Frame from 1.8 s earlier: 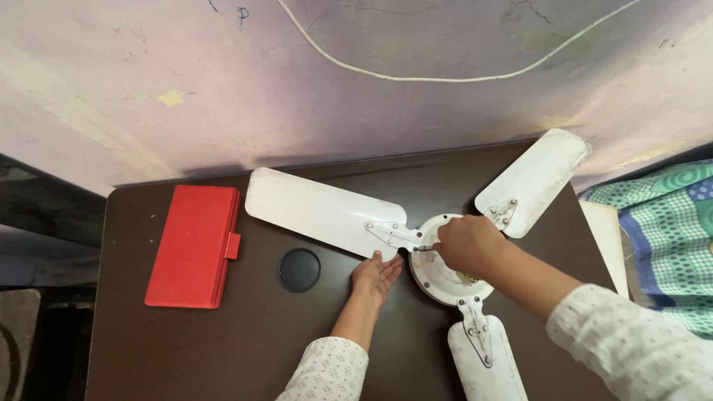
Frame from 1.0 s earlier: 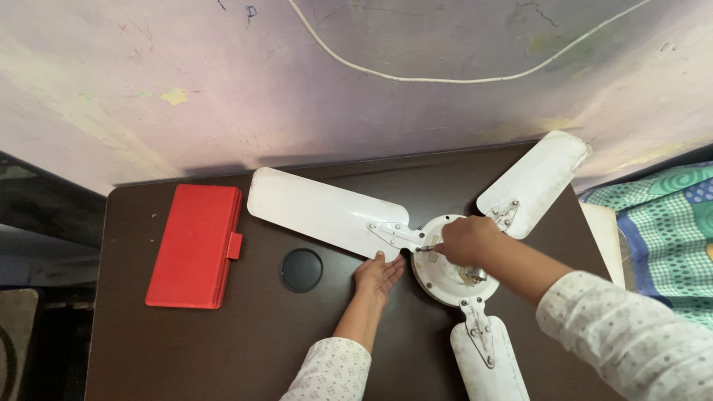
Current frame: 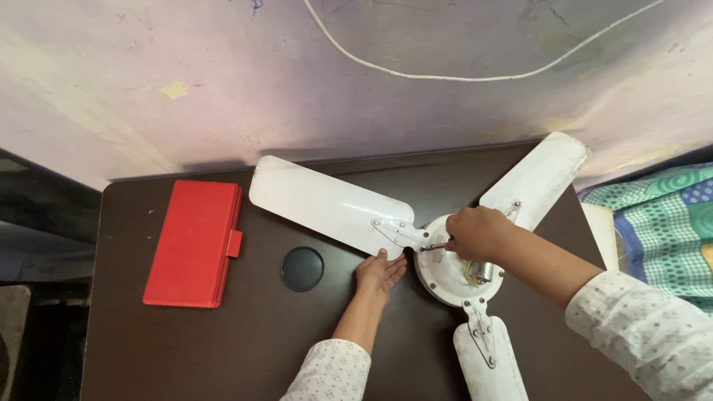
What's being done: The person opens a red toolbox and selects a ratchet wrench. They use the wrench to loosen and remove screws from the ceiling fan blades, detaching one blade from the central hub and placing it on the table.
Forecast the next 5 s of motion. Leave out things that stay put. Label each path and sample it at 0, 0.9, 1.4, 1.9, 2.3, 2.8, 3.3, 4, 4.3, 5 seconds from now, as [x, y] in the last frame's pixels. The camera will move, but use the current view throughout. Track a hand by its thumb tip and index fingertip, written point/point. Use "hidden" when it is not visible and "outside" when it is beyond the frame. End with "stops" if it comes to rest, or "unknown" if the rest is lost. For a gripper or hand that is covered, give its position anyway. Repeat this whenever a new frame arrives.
left hand: [383, 249]/[393, 253] [381, 248]/[392, 252] [381, 249]/[392, 253] [381, 249]/[392, 254] [381, 250]/[392, 254] [380, 250]/[392, 254] [381, 254]/[390, 258] [419, 267]/[408, 249] [419, 260]/[409, 242] [419, 276]/[409, 254]
right hand: [453, 245]/[462, 240] [445, 247]/[468, 244] [441, 243]/[459, 241] [448, 249]/[457, 230] [441, 239]/[459, 239] [442, 252]/[456, 235] [439, 247]/[461, 239] [438, 245]/[459, 239] [441, 253]/[460, 240] [446, 255]/[461, 238]

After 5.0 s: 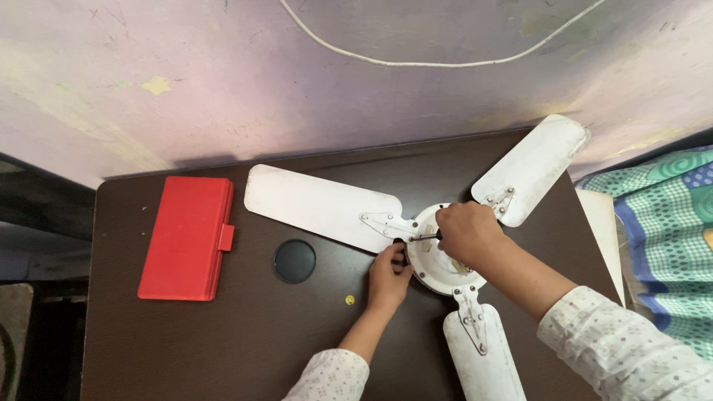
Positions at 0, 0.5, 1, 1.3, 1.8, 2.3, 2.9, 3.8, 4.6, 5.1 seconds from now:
black-handled screwdriver: [435, 236] [427, 235] [425, 235] [429, 235] [422, 237] [425, 235] [427, 234] [418, 237] [422, 238] [445, 237]
left hand: [411, 268]/[401, 246] [416, 269]/[409, 259] [414, 268]/[402, 256] [415, 269]/[403, 257] [414, 268]/[403, 257] [414, 269]/[402, 256] [414, 269]/[402, 258] [413, 269]/[401, 258] [412, 267]/[398, 260] [407, 244]/[413, 237]
right hand: [436, 247]/[451, 230] [433, 237]/[446, 224] [426, 237]/[438, 224] [443, 240]/[440, 231] [426, 238]/[442, 227] [426, 232]/[445, 229] [433, 240]/[443, 224] [421, 234]/[439, 226] [425, 242]/[443, 226] [448, 246]/[460, 237]

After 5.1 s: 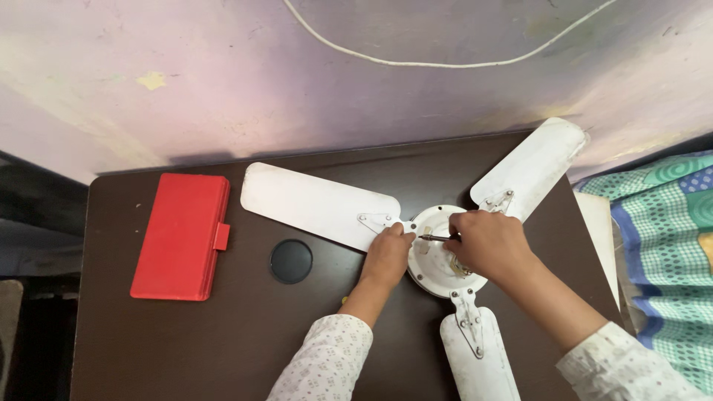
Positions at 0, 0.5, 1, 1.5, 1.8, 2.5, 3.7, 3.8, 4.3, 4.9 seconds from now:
black-handled screwdriver: [446, 238] [454, 240] [452, 241] [440, 241] [439, 239] [435, 241] [433, 236] [428, 236] [433, 235] [434, 238]
left hand: [407, 245]/[412, 238] [402, 243]/[408, 237] [402, 246]/[409, 235] [415, 260]/[401, 237] [416, 260]/[401, 233] [416, 259]/[401, 225] stops
right hand: [448, 248]/[461, 239] [460, 246]/[472, 239] [456, 246]/[470, 240] [442, 246]/[463, 248] [441, 245]/[461, 242] [439, 247]/[459, 240] [436, 245]/[451, 228] [431, 239]/[452, 229] [443, 235]/[451, 228] [452, 239]/[442, 231]

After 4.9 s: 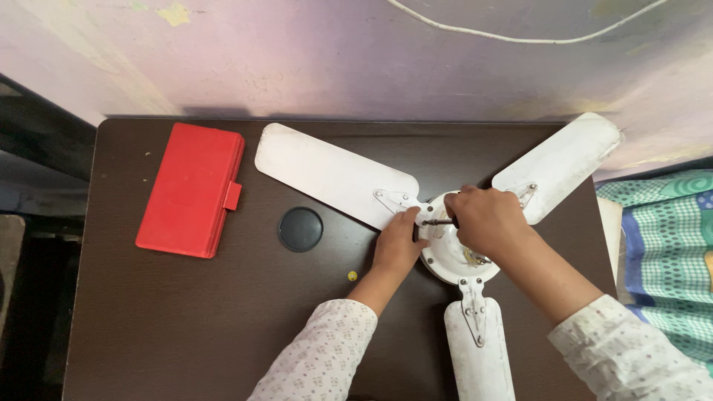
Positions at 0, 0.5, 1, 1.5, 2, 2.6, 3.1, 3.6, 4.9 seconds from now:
black-handled screwdriver: [450, 222] [472, 218] stops
left hand: [425, 241]/[418, 209] [426, 226]/[423, 219] [416, 226]/[424, 216] [415, 228]/[427, 217] [417, 226]/[422, 217] [426, 231]/[419, 220] [416, 228]/[419, 220] [428, 227]/[419, 220] [429, 226]/[429, 218]
right hand: [469, 225]/[459, 216] [477, 234]/[482, 214] [476, 233]/[480, 214] [479, 234]/[483, 216] [475, 232]/[484, 217] [475, 233]/[482, 217] [474, 234]/[483, 217] [473, 233]/[482, 214] [472, 227]/[485, 226]

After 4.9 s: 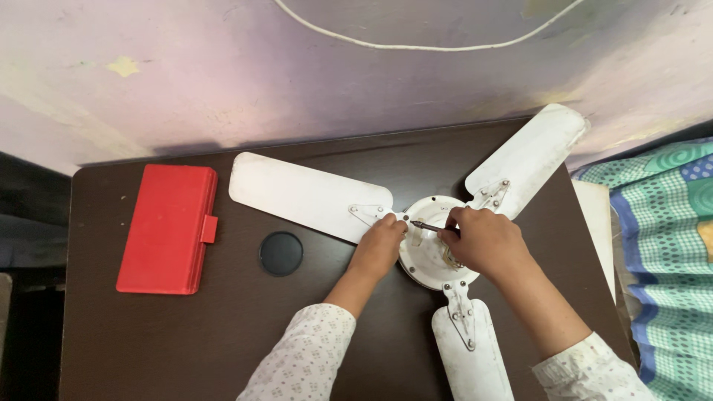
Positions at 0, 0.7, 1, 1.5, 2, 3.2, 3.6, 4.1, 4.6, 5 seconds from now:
black-handled screwdriver: [441, 229] [441, 229] [444, 229] [443, 227] [444, 230] [433, 232] [434, 234] [431, 234] [431, 232] [423, 229]
right hand: [442, 235]/[455, 232] [443, 235]/[456, 229] [443, 234]/[458, 228] [443, 234]/[458, 229] [445, 236]/[460, 231] [437, 243]/[445, 231] [437, 244]/[445, 230] [434, 243]/[440, 230] [434, 241]/[439, 228] [425, 227]/[450, 224]

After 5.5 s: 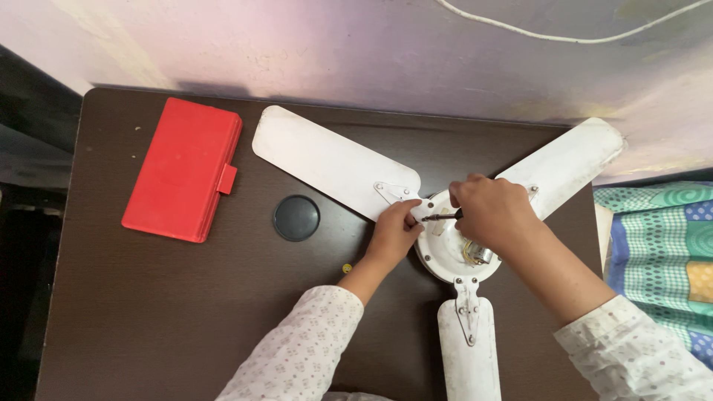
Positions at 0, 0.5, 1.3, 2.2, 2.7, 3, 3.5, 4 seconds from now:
black-handled screwdriver: [452, 216] [457, 217] [482, 220] [412, 212] [408, 210] [458, 211] stops
small metal screw: [423, 219] hidden hidden [278, 214] [277, 200] [295, 207] stops
left hand: [420, 228]/[420, 204] [425, 229]/[429, 213] [416, 221]/[418, 218] [290, 212]/[284, 206] [280, 202]/[275, 197] [380, 237]/[376, 217] [422, 242]/[416, 200] [421, 244]/[418, 202]
right hand: [458, 221]/[464, 208] [476, 221]/[469, 206] [487, 235]/[500, 216] [414, 226]/[425, 212] [413, 226]/[424, 212] [459, 224]/[463, 211] [461, 223]/[462, 215] [456, 218]/[460, 212]

